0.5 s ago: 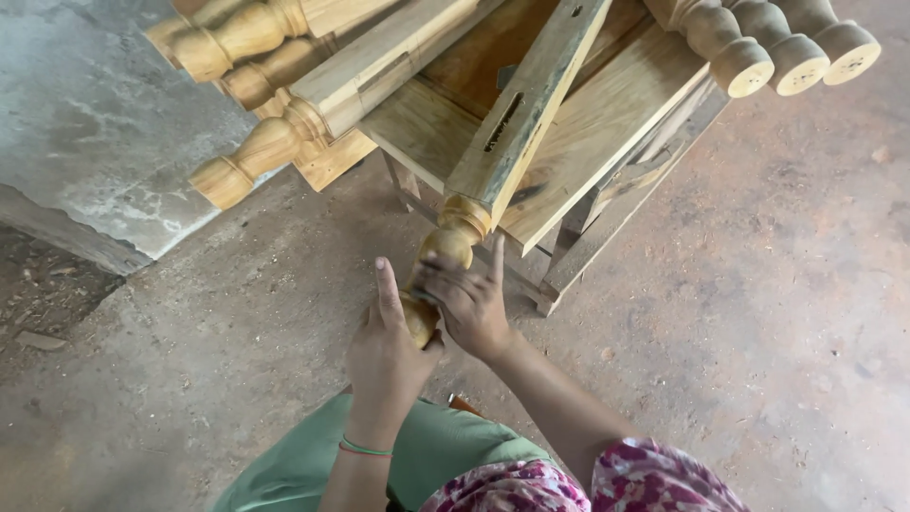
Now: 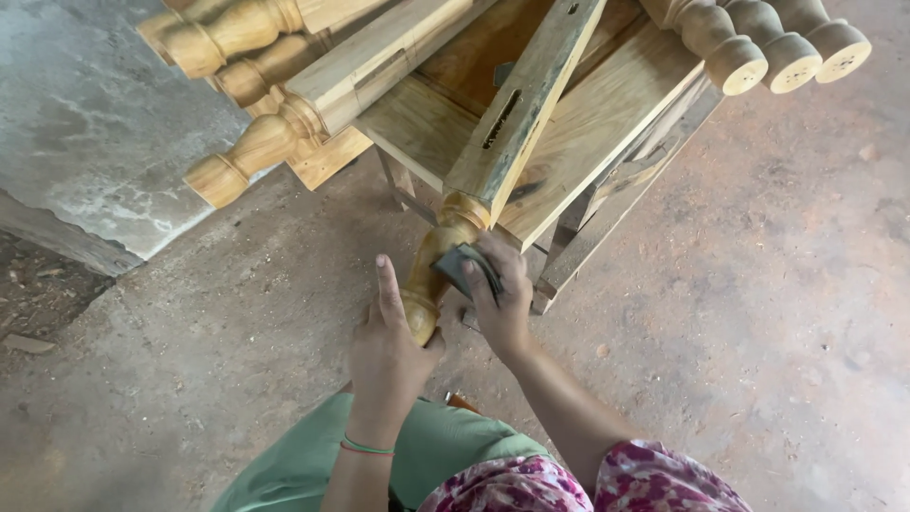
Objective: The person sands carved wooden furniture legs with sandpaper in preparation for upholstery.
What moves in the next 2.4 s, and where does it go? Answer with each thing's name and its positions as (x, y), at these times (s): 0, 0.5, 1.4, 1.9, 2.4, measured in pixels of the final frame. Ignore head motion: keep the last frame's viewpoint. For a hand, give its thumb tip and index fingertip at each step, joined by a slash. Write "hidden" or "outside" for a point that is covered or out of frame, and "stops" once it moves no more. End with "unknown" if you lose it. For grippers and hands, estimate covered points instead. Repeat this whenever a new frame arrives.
dark grey folded sandpaper: (464, 267) (454, 252) (444, 258) (435, 269) (437, 274)
right hand: (469, 263)/(477, 241) (460, 250)/(462, 241) (448, 295)/(436, 266) (440, 294)/(433, 287) (441, 296)/(427, 283)

